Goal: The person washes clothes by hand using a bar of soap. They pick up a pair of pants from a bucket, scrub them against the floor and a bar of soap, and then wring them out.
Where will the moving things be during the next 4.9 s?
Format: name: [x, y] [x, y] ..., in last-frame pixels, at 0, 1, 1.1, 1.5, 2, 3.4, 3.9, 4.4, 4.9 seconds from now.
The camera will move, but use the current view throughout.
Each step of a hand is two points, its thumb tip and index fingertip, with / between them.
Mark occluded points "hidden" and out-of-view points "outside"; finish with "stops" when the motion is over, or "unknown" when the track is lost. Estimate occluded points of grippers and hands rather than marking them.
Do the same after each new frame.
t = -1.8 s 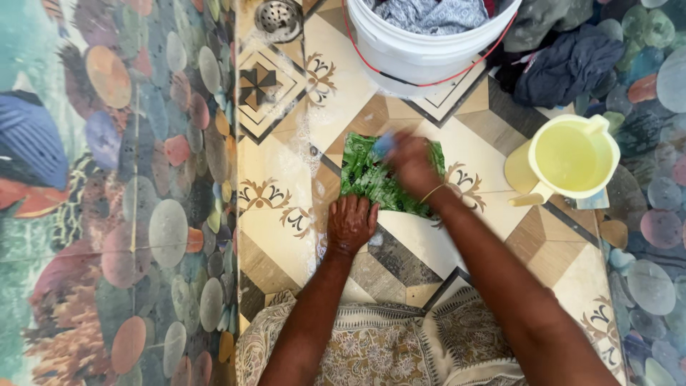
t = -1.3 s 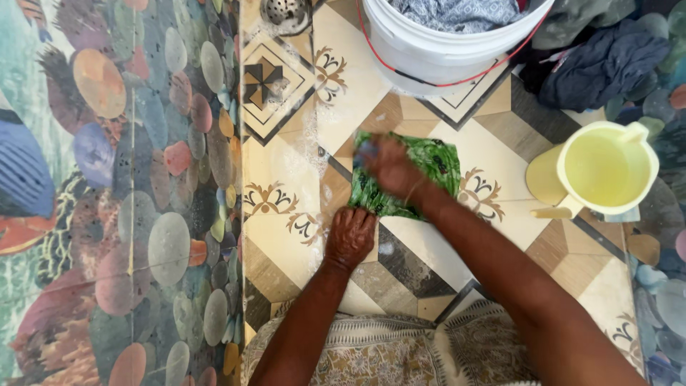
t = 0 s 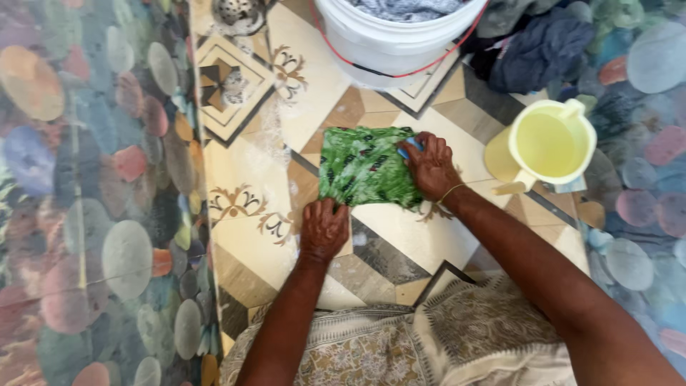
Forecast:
blue soap bar: [411, 148] [371, 188] [391, 165] [383, 170] [365, 169] [344, 134] [337, 159] [453, 149] [479, 175]
left hand: [344, 212]/[339, 213] [343, 210]/[338, 208] [341, 212]/[337, 209] [341, 210]/[337, 208] [343, 209]/[337, 208] [339, 209]/[335, 214] [339, 207]/[335, 211] [343, 212]/[335, 207] [364, 169]/[364, 174]
right hand: [398, 159]/[393, 148] [368, 202]/[359, 196] [386, 172]/[379, 172] [379, 183]/[380, 175] [363, 165]/[357, 160] [339, 155]/[326, 151] [331, 165]/[335, 167] [459, 134]/[455, 126] [494, 160]/[477, 158]

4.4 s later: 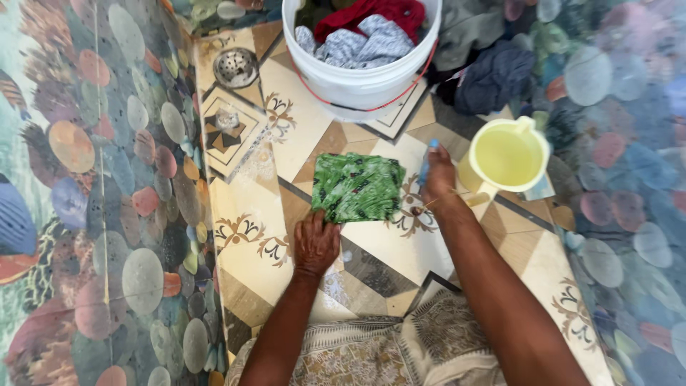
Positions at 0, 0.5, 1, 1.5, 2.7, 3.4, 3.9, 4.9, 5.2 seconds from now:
green patterned cloth: [358, 188] [362, 181] [325, 226] [316, 204] [332, 236] [341, 225] [323, 207] [315, 195] [350, 178]
blue soap bar: [429, 162] [449, 181] [368, 201] [335, 186] [340, 177] [326, 186] [318, 192] [352, 186] [363, 184]
left hand: [337, 228]/[330, 225] [353, 189]/[355, 194] [325, 209]/[334, 201] [287, 237]/[297, 251] [304, 223]/[331, 215] [327, 208]/[357, 196] [309, 210]/[330, 197] [298, 197]/[319, 173] [339, 196]/[355, 183]
right hand: [432, 148]/[429, 142] [461, 167]/[446, 167] [366, 194]/[357, 177] [335, 192]/[337, 170] [344, 188]/[340, 159] [334, 195]/[327, 180] [325, 212]/[318, 187] [312, 228]/[301, 203] [364, 175]/[371, 148]

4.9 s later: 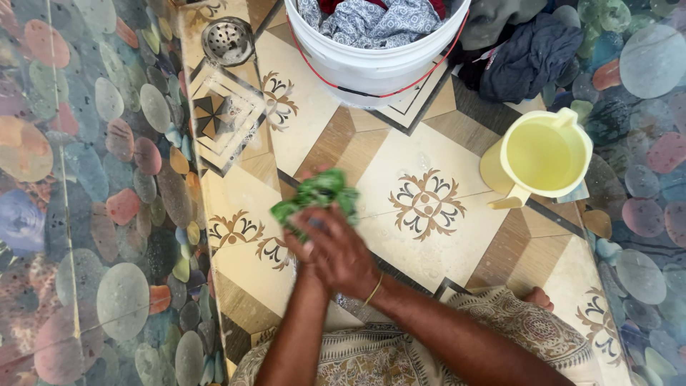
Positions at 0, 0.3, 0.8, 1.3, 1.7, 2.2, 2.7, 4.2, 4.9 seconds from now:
green patterned cloth: [317, 199] [358, 182] [378, 267] [342, 193] [362, 228] [388, 196] [362, 193] [352, 188] [365, 189]
blue soap bar: [362, 197] [375, 195] [374, 254] [396, 204] [405, 187] stops
left hand: [298, 202]/[322, 173] [344, 200]/[362, 184] [348, 213]/[371, 211] [330, 191]/[333, 182] [351, 194]/[367, 200] [364, 198]/[371, 196] [317, 184]/[345, 183] [346, 181]/[369, 177] [341, 176]/[362, 168]
right hand: [314, 240]/[301, 213] [376, 181]/[385, 149] [329, 212]/[329, 212] [390, 181]/[402, 160] [342, 192]/[346, 171] [403, 158]/[398, 137] [367, 164]/[362, 175] [350, 192]/[348, 149] [379, 158]/[363, 153]

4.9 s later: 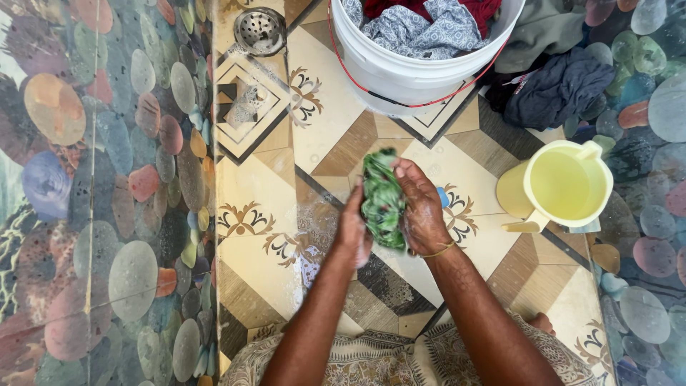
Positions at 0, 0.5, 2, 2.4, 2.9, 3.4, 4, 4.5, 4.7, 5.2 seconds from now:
green patterned cloth: [383, 200] [371, 203] [390, 215] [401, 215] [401, 214] [377, 217] [337, 199] [380, 197] [367, 198] [333, 180]
left hand: [361, 184]/[378, 179] [356, 192]/[362, 185] [382, 200]/[390, 204] [392, 206]/[397, 208] [382, 198]/[392, 205] [356, 198]/[366, 201] [310, 183]/[323, 185] [361, 188]/[368, 178] [349, 183]/[349, 172] [353, 200]/[351, 173]
right hand: [404, 172]/[388, 164] [403, 181]/[386, 175] [396, 185]/[396, 189] [400, 196]/[386, 201] [394, 192]/[389, 196] [376, 196]/[369, 194] [347, 223]/[341, 188] [377, 193]/[379, 166] [390, 182]/[380, 180] [352, 218]/[345, 176]

